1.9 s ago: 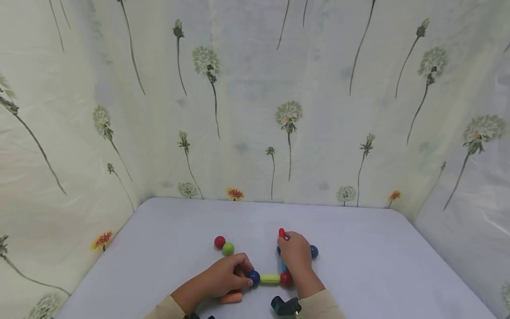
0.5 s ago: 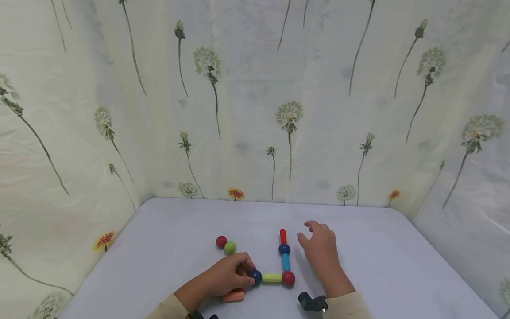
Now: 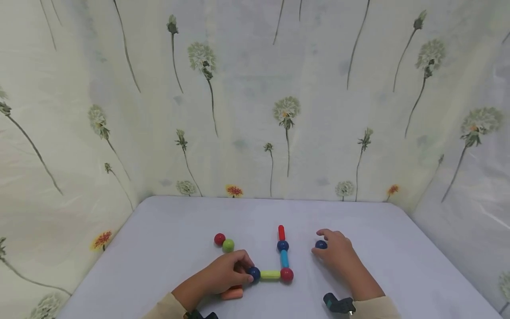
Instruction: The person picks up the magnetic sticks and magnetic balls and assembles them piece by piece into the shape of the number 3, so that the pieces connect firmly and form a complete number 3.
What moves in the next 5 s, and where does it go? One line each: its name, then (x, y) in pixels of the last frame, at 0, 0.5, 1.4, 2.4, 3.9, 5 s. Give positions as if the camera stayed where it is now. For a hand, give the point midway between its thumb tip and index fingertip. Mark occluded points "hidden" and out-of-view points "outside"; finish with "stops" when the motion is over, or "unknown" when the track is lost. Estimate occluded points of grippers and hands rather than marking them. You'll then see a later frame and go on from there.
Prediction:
dark blue magnetic ball: (321, 245) (321, 246) (314, 245) (292, 230) (279, 224) (281, 225)
left hand: (263, 271) (263, 270) (262, 270) (263, 270) (261, 270) (239, 277)
right hand: (323, 239) (323, 243) (317, 242) (300, 226) (290, 221) (291, 221)

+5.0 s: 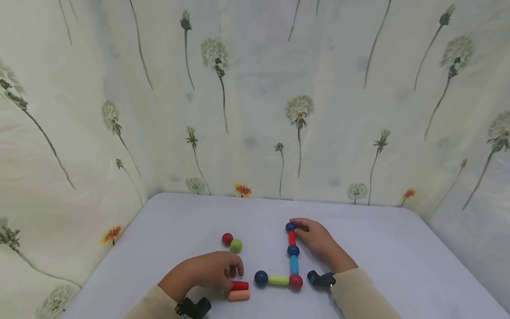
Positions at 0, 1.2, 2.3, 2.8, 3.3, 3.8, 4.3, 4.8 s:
red magnetic stick: (239, 285) (238, 260) (259, 233) (270, 229) (277, 228) stops
left hand: (247, 279) (244, 259) (265, 232) (277, 228) (284, 226) (283, 227) (269, 219) (248, 227)

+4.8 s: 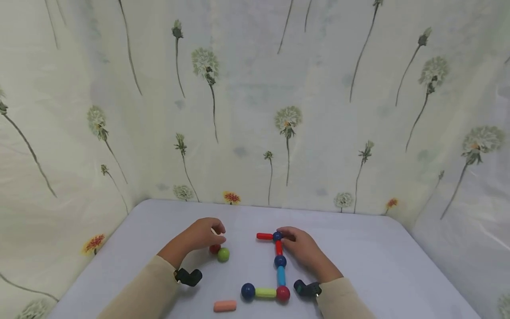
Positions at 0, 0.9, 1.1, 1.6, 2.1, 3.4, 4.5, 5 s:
red magnetic ball: (214, 248) (215, 248) (215, 249) (215, 248) (217, 242) (247, 236) (251, 237) (252, 239)
left hand: (236, 235) (229, 247) (228, 247) (227, 245) (229, 240) (257, 235) (263, 236) (263, 236)

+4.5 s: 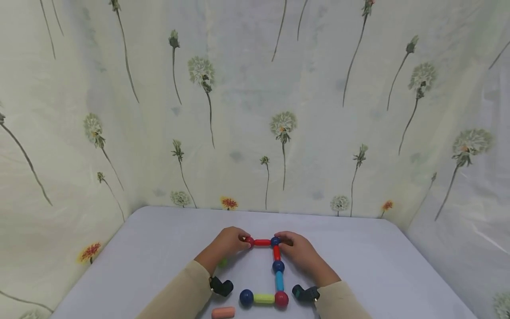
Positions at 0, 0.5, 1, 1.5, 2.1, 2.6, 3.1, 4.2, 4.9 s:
peach magnetic stick: (223, 313) (223, 313) (223, 313) (223, 313) (223, 313) (223, 313) (228, 313) (226, 299) (229, 297)
left hand: (261, 240) (261, 240) (261, 240) (258, 234) (258, 263) (245, 301) (244, 308) (244, 296) (243, 293)
right hand: (285, 237) (289, 243) (288, 263) stops

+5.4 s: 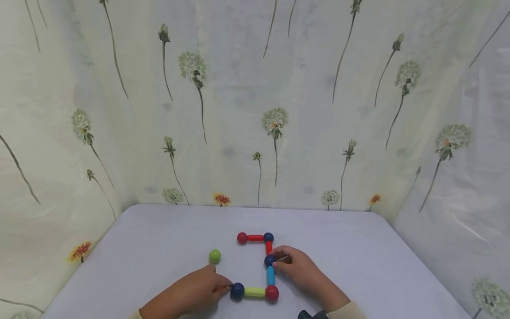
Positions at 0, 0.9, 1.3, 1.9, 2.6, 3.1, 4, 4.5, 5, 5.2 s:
peach magnetic stick: (224, 289) (232, 269) (237, 264) (248, 258) (256, 260) stops
left hand: (241, 288) (247, 266) (251, 263) (261, 258) (268, 258) (263, 252) (231, 245) (231, 252) stops

